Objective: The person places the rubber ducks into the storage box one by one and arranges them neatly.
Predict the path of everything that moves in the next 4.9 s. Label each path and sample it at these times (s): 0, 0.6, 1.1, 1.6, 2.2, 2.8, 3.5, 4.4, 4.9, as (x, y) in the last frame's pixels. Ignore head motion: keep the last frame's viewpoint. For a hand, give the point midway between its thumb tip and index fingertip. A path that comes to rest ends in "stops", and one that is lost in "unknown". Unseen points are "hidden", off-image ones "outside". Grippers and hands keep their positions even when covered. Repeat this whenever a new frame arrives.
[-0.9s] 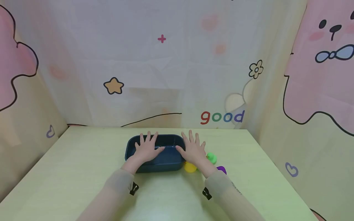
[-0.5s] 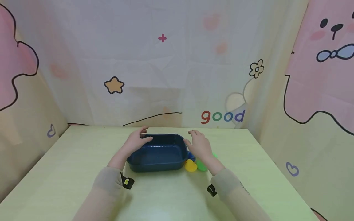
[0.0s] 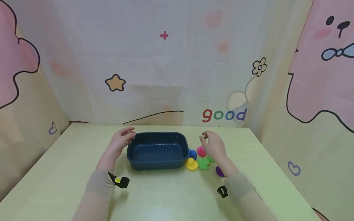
purple rubber duck: (220, 171) (220, 171) (220, 171) (220, 171) (220, 171) (220, 171) (222, 169) (223, 161) (227, 157)
left hand: (140, 129) (133, 136) (135, 140) stops
right hand: (201, 134) (214, 138) (218, 141) (220, 142) (221, 147) (219, 155) (218, 165) (219, 159) (223, 155)

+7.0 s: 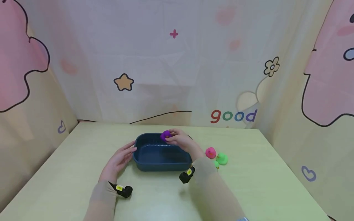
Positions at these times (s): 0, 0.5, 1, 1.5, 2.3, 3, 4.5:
purple rubber duck: (166, 136) (151, 143) (148, 147) (147, 149) stops
right hand: (168, 134) (154, 141) (150, 145) (150, 147) (157, 140) (178, 130) (222, 145)

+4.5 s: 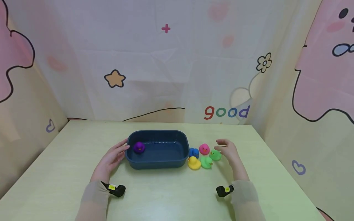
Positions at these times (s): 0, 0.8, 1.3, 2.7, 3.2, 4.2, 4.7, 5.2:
green rubber duck: (216, 155) (216, 154) (216, 154) (216, 142) (198, 130) (156, 139) (152, 144) (153, 146)
right hand: (215, 141) (212, 149) (212, 150) (215, 139) (199, 128) (158, 137) (155, 142) (156, 144)

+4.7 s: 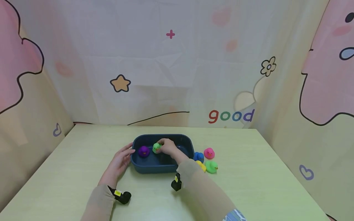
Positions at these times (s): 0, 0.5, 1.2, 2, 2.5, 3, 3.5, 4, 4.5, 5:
pink rubber duck: (209, 153) (209, 153) (209, 153) (209, 153) (209, 153) (209, 153) (209, 153) (211, 150) (216, 148) (215, 146)
right hand: (160, 146) (160, 147) (167, 143) (199, 136) (210, 145) (209, 150) (209, 150) (211, 148) (215, 146) (214, 144)

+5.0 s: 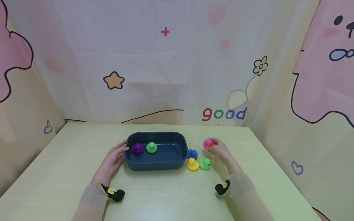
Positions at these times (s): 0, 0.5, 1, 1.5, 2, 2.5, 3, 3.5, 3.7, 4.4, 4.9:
pink rubber duck: (209, 144) (196, 136) (175, 136) (167, 141) (164, 144) (165, 146) stops
right hand: (208, 142) (196, 134) (176, 134) (168, 139) (166, 142) (166, 144) (168, 144) (174, 135) (182, 135) (204, 150) (206, 158)

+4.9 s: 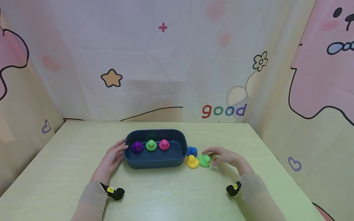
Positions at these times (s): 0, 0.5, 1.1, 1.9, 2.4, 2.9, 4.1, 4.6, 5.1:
green rubber duck: (205, 160) (205, 161) (209, 152) (208, 144) (198, 137) (177, 135) (137, 153) (136, 156) (136, 158)
right hand: (206, 155) (204, 158) (207, 151) (206, 141) (198, 134) (178, 133) (140, 150) (141, 153) (142, 154)

